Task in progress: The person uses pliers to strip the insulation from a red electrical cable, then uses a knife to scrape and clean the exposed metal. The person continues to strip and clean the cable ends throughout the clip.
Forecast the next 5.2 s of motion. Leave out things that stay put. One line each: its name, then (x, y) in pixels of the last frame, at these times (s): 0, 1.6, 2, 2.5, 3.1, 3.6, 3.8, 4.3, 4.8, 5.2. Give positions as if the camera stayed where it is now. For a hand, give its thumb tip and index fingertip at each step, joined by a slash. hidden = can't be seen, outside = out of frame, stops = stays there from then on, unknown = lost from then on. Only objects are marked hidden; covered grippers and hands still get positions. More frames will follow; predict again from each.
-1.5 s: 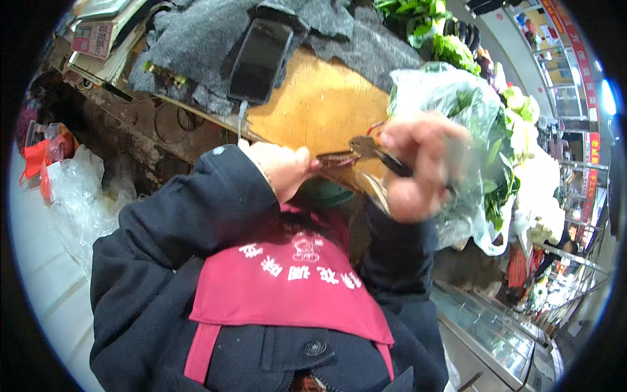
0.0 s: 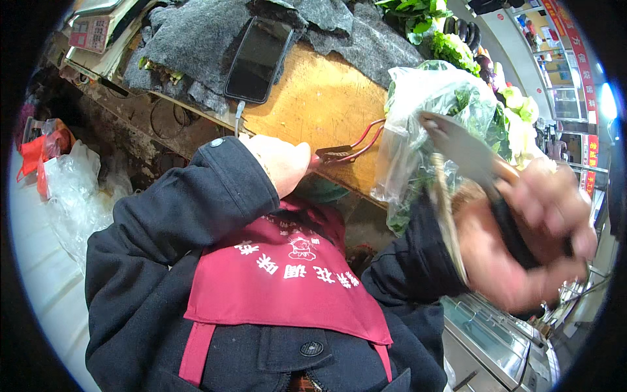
red metal clamp with a red wire loop: (336, 155) (327, 155) (324, 163) (329, 166) (328, 155) stops
pliers with orange and black handles: (495, 181) (405, 187) (385, 183) (371, 158) (357, 146) (355, 143) (431, 159) (487, 174) (490, 188) (507, 192)
left hand: (307, 170)/(287, 164) (287, 172)/(285, 162) (278, 172)/(284, 159) (295, 183)/(287, 173) (301, 168)/(287, 162) (299, 166)/(289, 160) (294, 166)/(287, 159) stops
right hand: (576, 265)/(564, 228) (484, 243)/(477, 181) (461, 234)/(439, 189) (432, 170)/(433, 138) (422, 136)/(400, 127) (432, 125)/(420, 118) (544, 202)/(514, 196) (577, 274)/(553, 259) (571, 289)/(546, 255) (565, 317)/(554, 290)

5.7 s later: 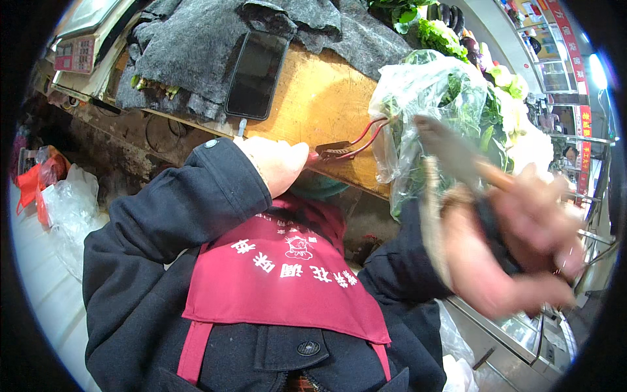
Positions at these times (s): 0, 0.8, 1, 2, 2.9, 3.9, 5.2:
pliers with orange and black handles: (480, 176) (404, 143) (411, 151) (384, 145) (377, 147) (429, 158) (412, 162)
right hand: (577, 280)/(561, 232) (477, 152)/(463, 133) (491, 192)/(482, 153) (430, 125)/(431, 120) (442, 132)/(422, 113) (526, 251)/(508, 198) (502, 236)/(485, 184)

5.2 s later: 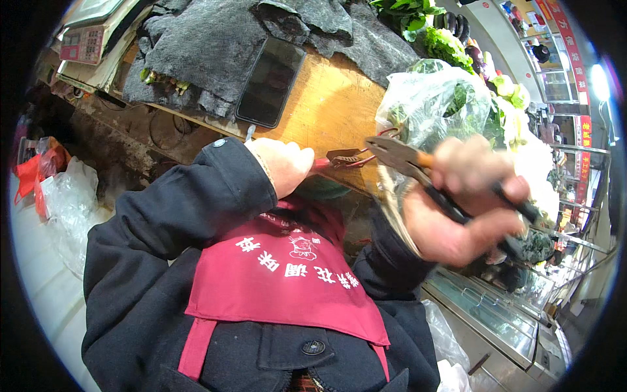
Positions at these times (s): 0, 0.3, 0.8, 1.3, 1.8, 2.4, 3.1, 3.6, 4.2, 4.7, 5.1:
red metal clamp with a red wire loop: (344, 158) (340, 161) (342, 160) (340, 171) (333, 165) (336, 166) (337, 174) (324, 176) (336, 178) (323, 179) (327, 179)
pliers with orange and black handles: (421, 169) (376, 153) (399, 162) (416, 213) (392, 221) (366, 214) (376, 210) (370, 205) (412, 213) (378, 206) (377, 200)
left hand: (305, 172)/(294, 164) (301, 172)/(294, 164) (310, 173)/(296, 165) (316, 190)/(300, 200) (304, 189)/(296, 187) (315, 179)/(308, 196) (314, 192)/(312, 194) (314, 202)/(313, 198) (317, 188)/(320, 200) (311, 200)/(299, 204) (315, 198)/(300, 201)
right hand: (504, 240)/(489, 192) (445, 161)/(423, 129) (456, 182)/(451, 152) (475, 238)/(470, 209) (448, 232)/(438, 208) (394, 189)/(387, 186) (404, 180)/(411, 159) (387, 171)/(391, 159) (414, 206)/(402, 186) (379, 181)/(397, 184) (389, 176)/(395, 174)

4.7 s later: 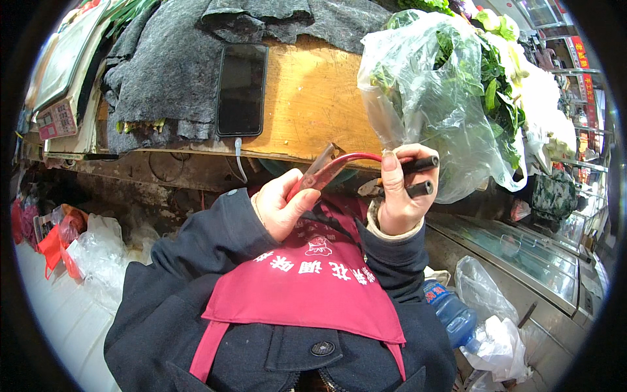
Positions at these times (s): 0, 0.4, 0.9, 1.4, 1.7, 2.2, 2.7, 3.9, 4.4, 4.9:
red metal clamp with a red wire loop: (323, 171) (328, 168) (318, 161) (315, 159) (317, 163) (318, 151) (312, 146) (307, 150) (316, 173) (317, 169)
pliers with orange and black handles: (387, 184) (385, 177) (385, 173) (378, 173) (376, 175) (376, 154) (364, 142) (382, 153) (387, 183) (386, 178)
left hand: (317, 194)/(308, 200) (321, 191)/(308, 197) (316, 180)/(315, 185) (311, 177)/(305, 189) (312, 180)/(307, 192) (293, 156)/(304, 193) (289, 147)/(302, 182) (301, 169)/(290, 191) (308, 195)/(318, 192) (310, 190)/(318, 187)
right hand: (381, 158)/(402, 156) (391, 149)/(398, 145) (378, 140)/(384, 132) (379, 132)/(381, 129) (375, 138)/(382, 132) (362, 107)/(355, 90) (347, 90)/(346, 78) (353, 123)/(369, 121) (371, 153)/(392, 156) (371, 148)/(395, 151)

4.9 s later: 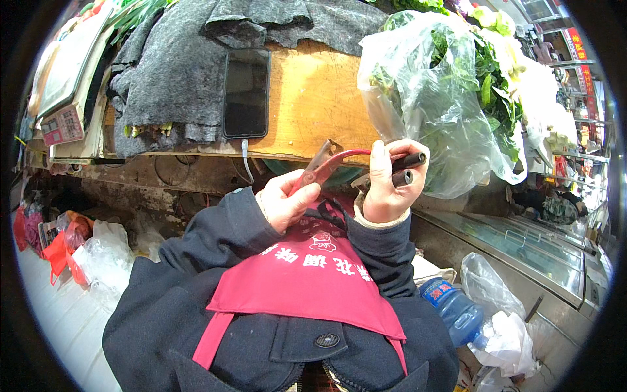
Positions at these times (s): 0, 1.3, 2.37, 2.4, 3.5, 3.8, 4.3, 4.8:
red metal clamp with a red wire loop: (321, 168) (324, 184) (317, 149) (316, 150) (309, 132) stops
pliers with orange and black handles: (388, 173) (384, 180) (373, 155) (373, 155) (405, 196) (346, 170) (367, 170) (396, 172)
left hand: (315, 188)/(322, 186) (303, 205)/(301, 186) (300, 164)/(301, 184) (299, 165)/(298, 187) (302, 156)/(302, 176) (303, 159)/(301, 177) (303, 161)/(305, 178) (301, 166)/(302, 177)
right hand: (373, 145)/(395, 147) (386, 166)/(402, 132) (398, 197)/(406, 167) (401, 204)/(403, 169) (372, 210)/(393, 184) (340, 199)/(341, 188) (358, 191)/(366, 174) (369, 202)/(383, 171)

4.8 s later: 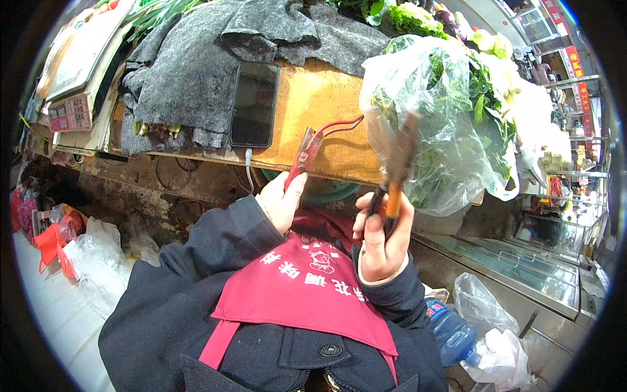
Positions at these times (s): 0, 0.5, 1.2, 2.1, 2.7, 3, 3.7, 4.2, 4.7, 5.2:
red metal clamp with a red wire loop: (310, 149) (311, 149) (309, 148) (304, 146) (307, 147) (304, 146) (304, 145) (296, 172) (316, 250) (299, 282)
pliers with orange and black handles: (392, 186) (341, 178) (336, 192) (356, 178) (334, 186) (372, 187) (355, 175) (358, 112) (363, 135) (363, 135)
left hand: (301, 180)/(301, 191) (303, 179)/(302, 190) (303, 178)/(303, 190) (300, 174)/(295, 190) (304, 182)/(302, 183) (304, 179)/(301, 180) (305, 181)/(303, 180) (278, 192)/(287, 222) (316, 259)/(312, 275) (298, 296)/(300, 290)
right hand: (365, 213)/(379, 185) (337, 211)/(344, 192) (337, 219)/(347, 195) (352, 211)/(375, 180) (352, 217)/(355, 186) (360, 215)/(389, 186) (352, 200)/(371, 162) (357, 139)/(376, 113) (316, 231)/(319, 225) (309, 271)/(309, 266)

